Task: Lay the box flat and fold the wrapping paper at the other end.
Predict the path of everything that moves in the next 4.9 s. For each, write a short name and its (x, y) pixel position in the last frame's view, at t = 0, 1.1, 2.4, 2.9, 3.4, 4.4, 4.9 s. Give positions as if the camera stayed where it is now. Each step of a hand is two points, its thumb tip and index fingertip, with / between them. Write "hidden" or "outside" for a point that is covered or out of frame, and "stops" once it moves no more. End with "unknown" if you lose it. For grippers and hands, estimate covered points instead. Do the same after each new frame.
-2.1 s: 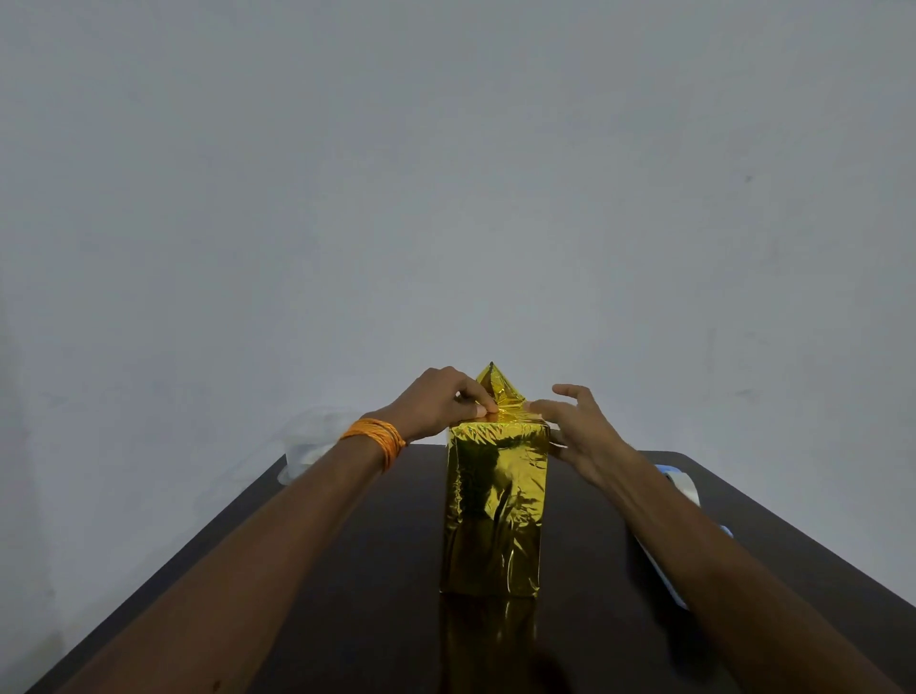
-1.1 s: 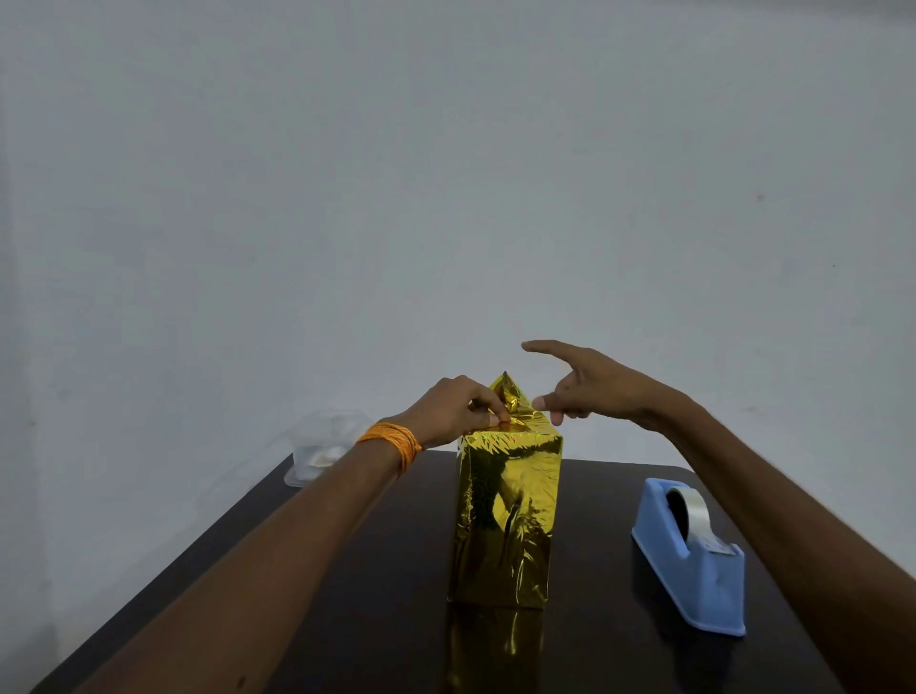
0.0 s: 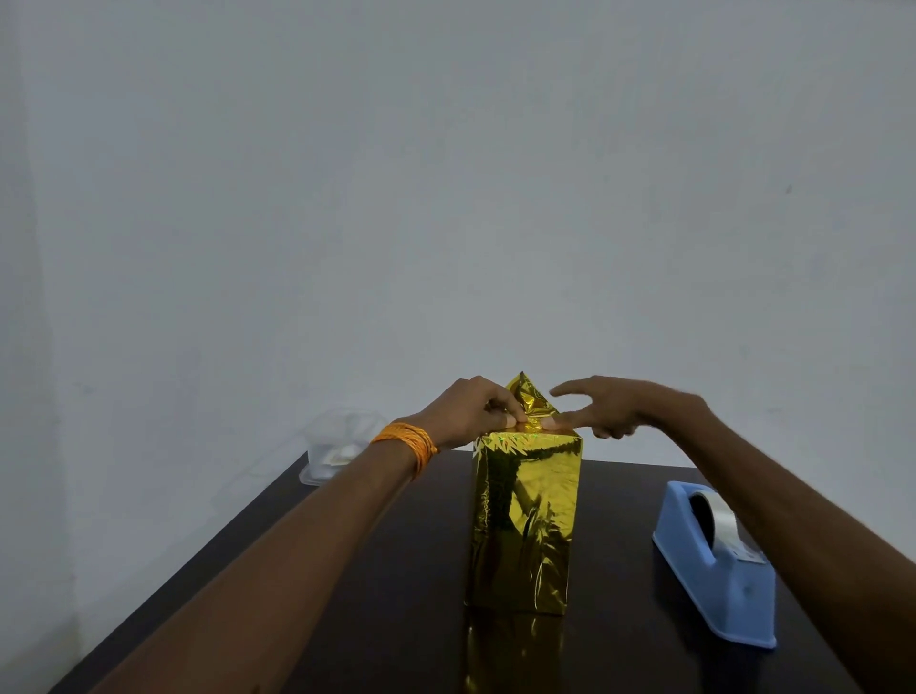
strip of clear tape: hidden hidden hidden hidden (743, 554) (646, 467) (548, 407)
left hand: (511, 416)/(522, 414) (511, 414)/(517, 414) (747, 588)/(713, 568) (750, 591)/(712, 557) (749, 595)/(712, 557) (648, 458)/(641, 460) (530, 384)/(517, 391)
right hand: (540, 418)/(546, 390) (564, 417)/(554, 430) (732, 545)/(761, 560) (745, 527)/(750, 548) (752, 574)/(764, 599) (680, 438)/(634, 472) (568, 413)/(588, 399)

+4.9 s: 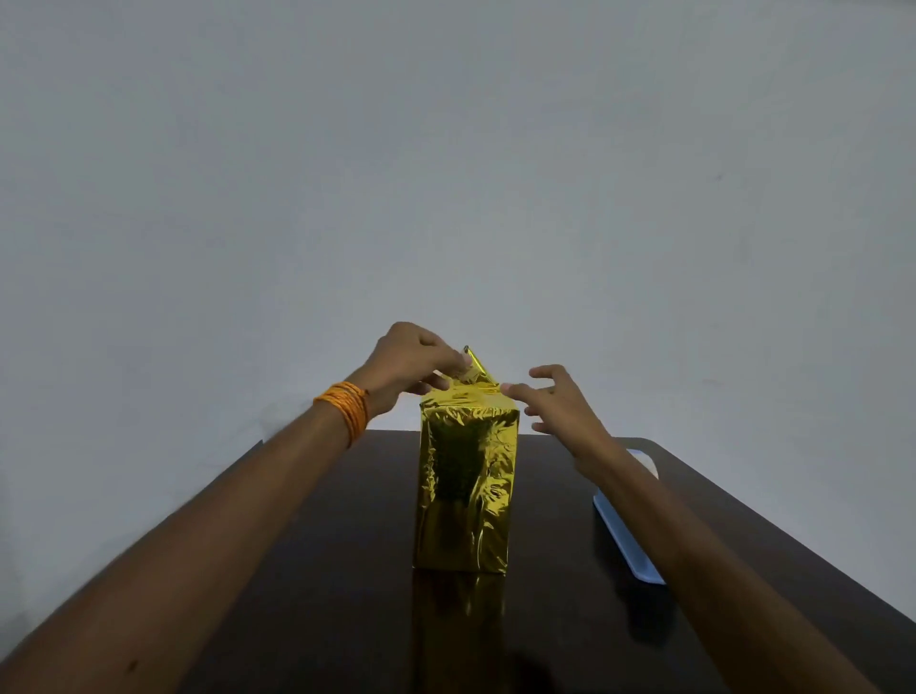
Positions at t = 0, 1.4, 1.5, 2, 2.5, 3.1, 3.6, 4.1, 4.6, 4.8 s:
gold foil wrapped box: (467, 477) (466, 473) (463, 472) (465, 472) (445, 486) (469, 486) stops
strip of clear tape: (485, 382) (468, 394) (464, 394) (461, 391) hidden hidden hidden hidden hidden hidden
left hand: (466, 360)/(455, 368) (451, 381)/(434, 380) (446, 388)/(436, 384) (430, 387)/(437, 398) (430, 383)/(412, 406) (413, 428)/(426, 404) (472, 386)/(474, 385) (494, 361)/(487, 365) (496, 356)/(492, 362) (487, 356)/(486, 358)
right hand: (503, 386)/(526, 374) (485, 392)/(495, 393) (485, 392)/(494, 391) (483, 391)/(496, 391) (427, 415)/(456, 403) (462, 414)/(498, 396) (502, 418)/(505, 396) (510, 416)/(509, 403) stops

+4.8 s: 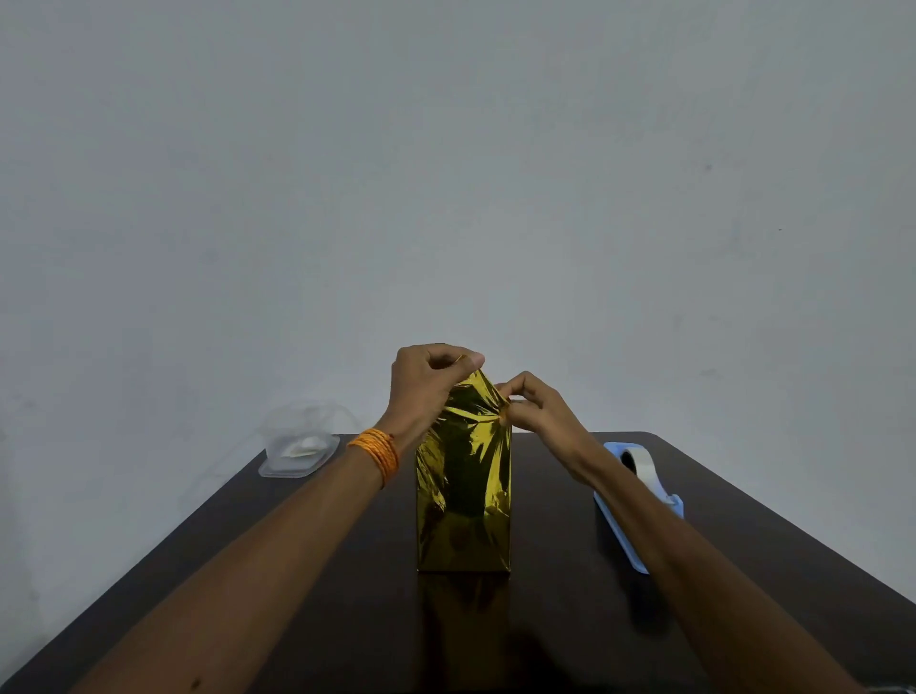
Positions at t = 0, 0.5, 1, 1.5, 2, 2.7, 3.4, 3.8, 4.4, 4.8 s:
strip of clear tape: hidden hidden hidden hidden hidden (659, 502) (653, 490) (567, 412) (482, 330) (471, 357)
left hand: (478, 358)/(478, 360) (484, 362)/(476, 373) (559, 339)/(550, 348) (655, 507)/(637, 491) (666, 531)/(635, 511) (668, 527)/(633, 517) (610, 473)/(622, 450) (533, 334)/(543, 316) (439, 371)/(460, 386) (447, 395)/(452, 391)
right hand: (505, 414)/(502, 406) (508, 417)/(505, 408) (540, 399)/(534, 382) (668, 477)/(685, 499) (651, 471)/(659, 482) (665, 518)/(682, 537) (659, 500)/(652, 502) (558, 433)/(556, 402) (469, 374)/(498, 303) (460, 388)/(486, 321)

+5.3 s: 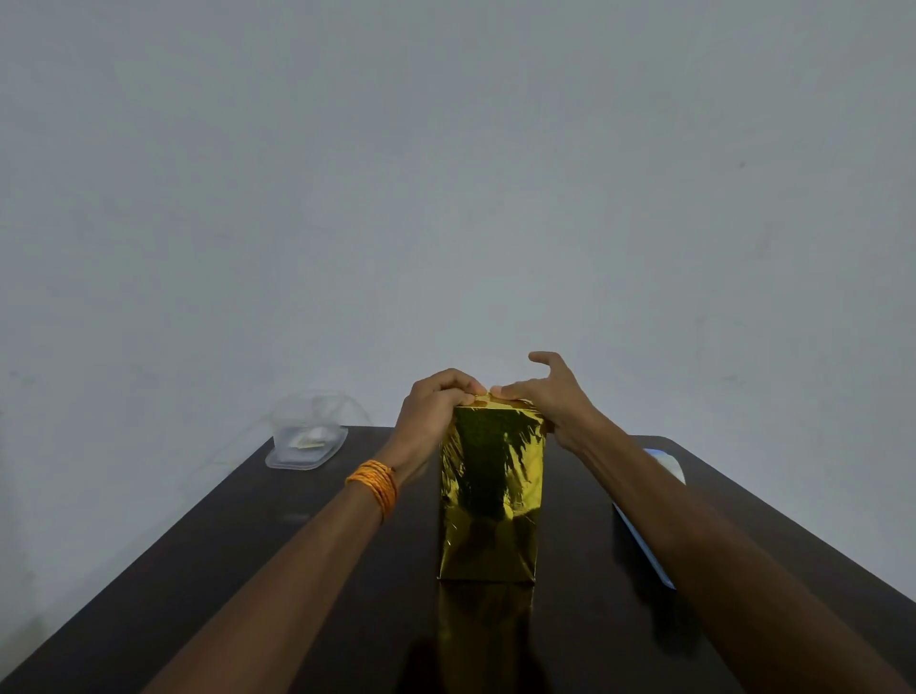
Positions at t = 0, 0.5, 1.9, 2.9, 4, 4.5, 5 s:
strip of clear tape: hidden hidden (531, 353) (486, 358) hidden hidden hidden
left hand: (462, 398)/(483, 396) (519, 414)/(503, 396) (544, 446)/(505, 403) (544, 452)/(505, 403) (540, 434)/(508, 387) (498, 391)/(479, 382) (491, 390)/(484, 384)
right hand: (490, 393)/(526, 359) (495, 393)/(530, 362) (535, 346)/(537, 352) (484, 374)/(482, 344) (508, 396)/(514, 405) stops

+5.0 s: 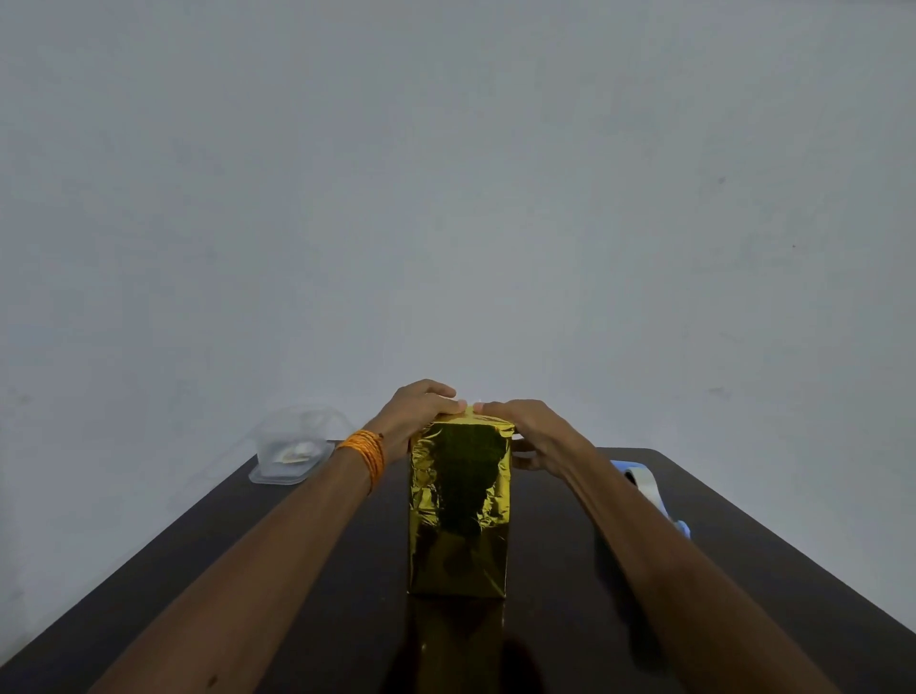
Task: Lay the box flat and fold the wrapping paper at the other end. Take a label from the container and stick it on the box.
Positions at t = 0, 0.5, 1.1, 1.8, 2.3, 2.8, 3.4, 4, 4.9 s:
gold foil wrapped box: (461, 502) (462, 503) (460, 498) (473, 492) (477, 522) (474, 505) stops
clear plastic container: (292, 446) (292, 446) (292, 446) (292, 446) (292, 446) (292, 446) (292, 446) (280, 457) (281, 527)
left hand: (464, 405)/(459, 398) (452, 402)/(458, 396) (417, 439)/(429, 445) (437, 461)/(440, 491) (442, 481)/(434, 529) (375, 445)/(369, 486) (257, 423)/(250, 421) (257, 431)/(258, 434) (225, 471)/(228, 509)
right hand: (475, 405)/(484, 419) (478, 404)/(484, 419) (516, 415)/(494, 424) (506, 450)/(496, 465) (497, 484)/(500, 505) (440, 428)/(455, 422) (299, 424)/(306, 426) (293, 440)/(300, 451) (303, 511)/(312, 522)

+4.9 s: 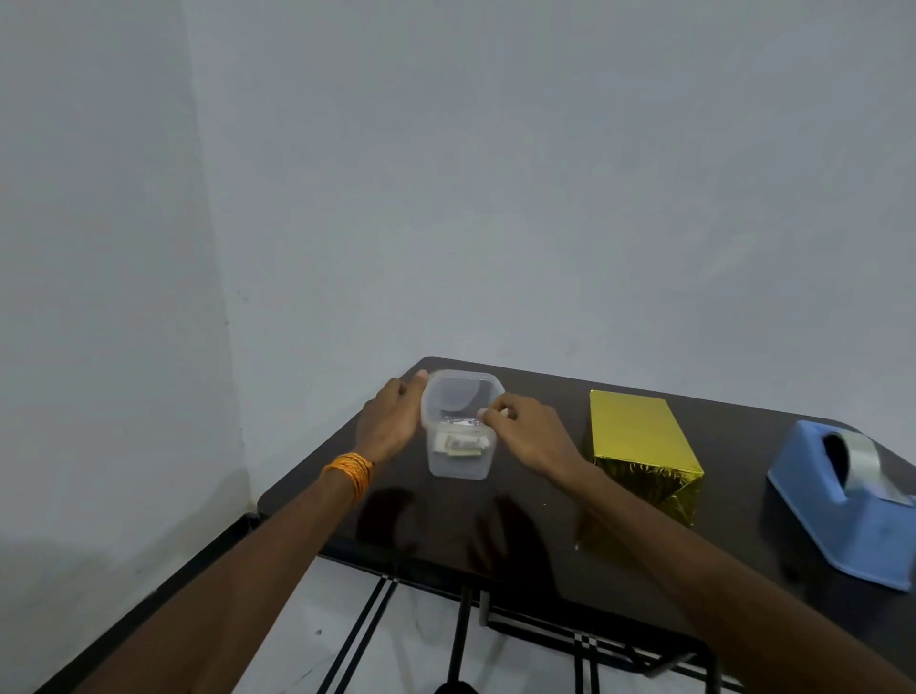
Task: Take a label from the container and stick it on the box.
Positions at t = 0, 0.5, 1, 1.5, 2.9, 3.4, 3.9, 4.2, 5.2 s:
small gift label: hidden hidden (465, 429) (468, 415) (676, 471) (696, 466) (696, 468) (695, 467) (687, 494)
left hand: (423, 367)/(420, 401) (418, 330)/(422, 351) (421, 335)/(431, 353) (442, 338)/(447, 351) (652, 469)/(655, 452) (664, 477)/(670, 454) (667, 476)/(673, 459) (666, 476)/(673, 460) (678, 490)/(681, 474)
right hand: (484, 412)/(488, 424) (458, 426)/(461, 414) (454, 415)/(455, 412) (476, 387)/(474, 390) (673, 466)/(660, 463) (681, 470)/(679, 464) (685, 472)/(678, 467) (687, 477)/(679, 467) (701, 487)/(693, 480)

